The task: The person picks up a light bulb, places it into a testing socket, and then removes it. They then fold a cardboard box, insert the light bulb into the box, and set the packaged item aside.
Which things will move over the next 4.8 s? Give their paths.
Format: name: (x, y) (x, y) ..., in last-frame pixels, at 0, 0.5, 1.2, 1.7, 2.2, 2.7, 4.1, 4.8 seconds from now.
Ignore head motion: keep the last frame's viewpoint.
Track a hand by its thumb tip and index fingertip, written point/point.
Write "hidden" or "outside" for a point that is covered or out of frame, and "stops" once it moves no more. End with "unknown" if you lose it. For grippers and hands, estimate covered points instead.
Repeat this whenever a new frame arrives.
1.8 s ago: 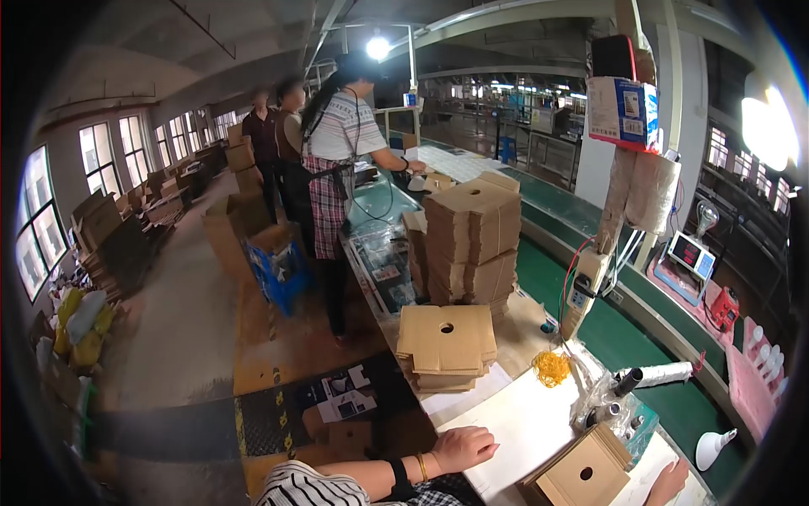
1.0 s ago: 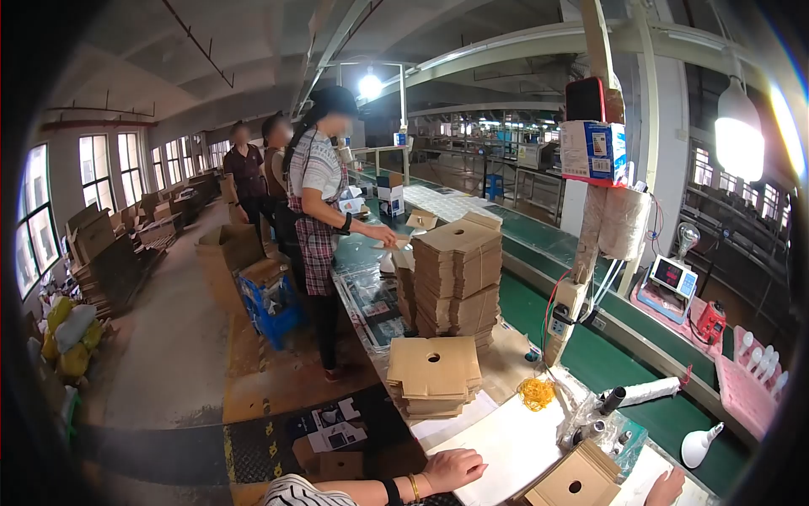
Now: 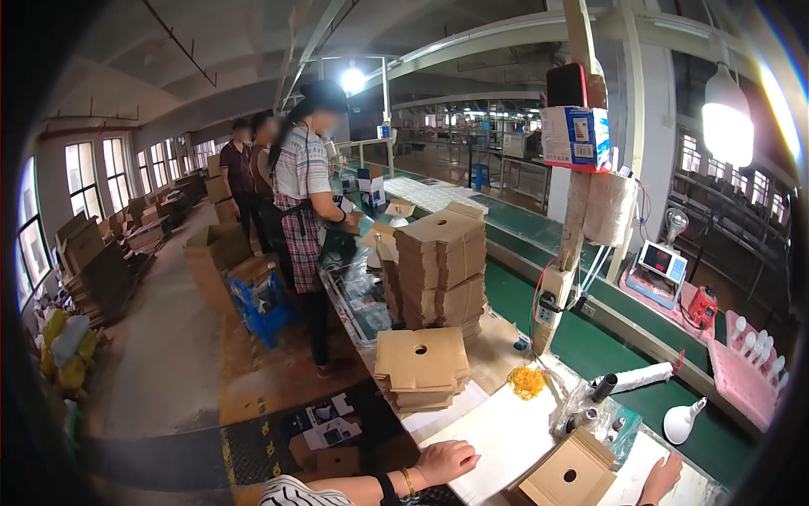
white funnel-shaped light bulb: (681, 421) (681, 421) (681, 421) (707, 352) (616, 369) (657, 403) (662, 386) (720, 397)
brown cardboard insert with hole: (569, 476) (569, 476) (569, 476) (569, 476) (569, 476) (569, 476) (574, 474) (622, 403)
left hand: (478, 457)/(467, 459) (478, 458)/(466, 460) (472, 458)/(463, 461) (477, 450)/(468, 454) (612, 412)/(616, 400) (600, 442)/(611, 416) (551, 503)/(559, 495) (622, 398)/(623, 402)
right hand: (664, 464)/(674, 456) (662, 462)/(673, 455) (661, 463)/(672, 453) (668, 386)/(677, 376) (629, 433)/(647, 403) (642, 420)/(658, 377) (619, 419)/(640, 383) (683, 441)/(704, 408)

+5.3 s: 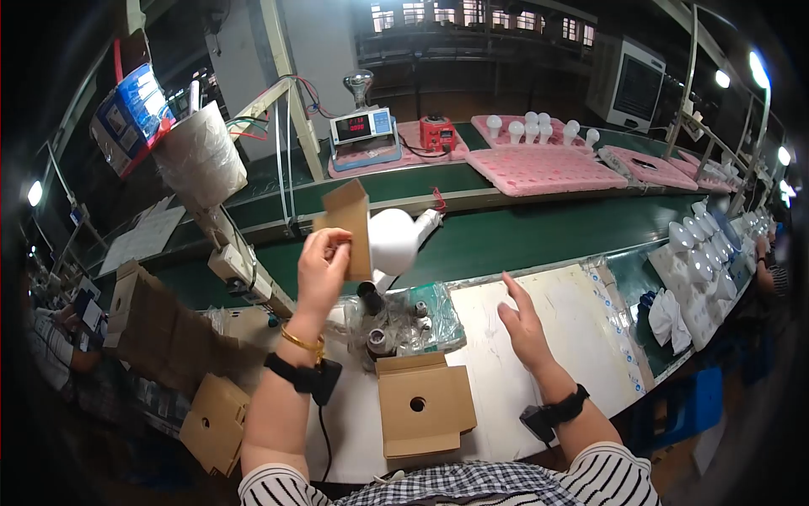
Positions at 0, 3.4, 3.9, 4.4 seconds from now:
white funnel-shaped light bulb: (392, 240) (249, 275) stops
brown cardboard insert with hole: (348, 231) hidden (228, 253) (228, 253)

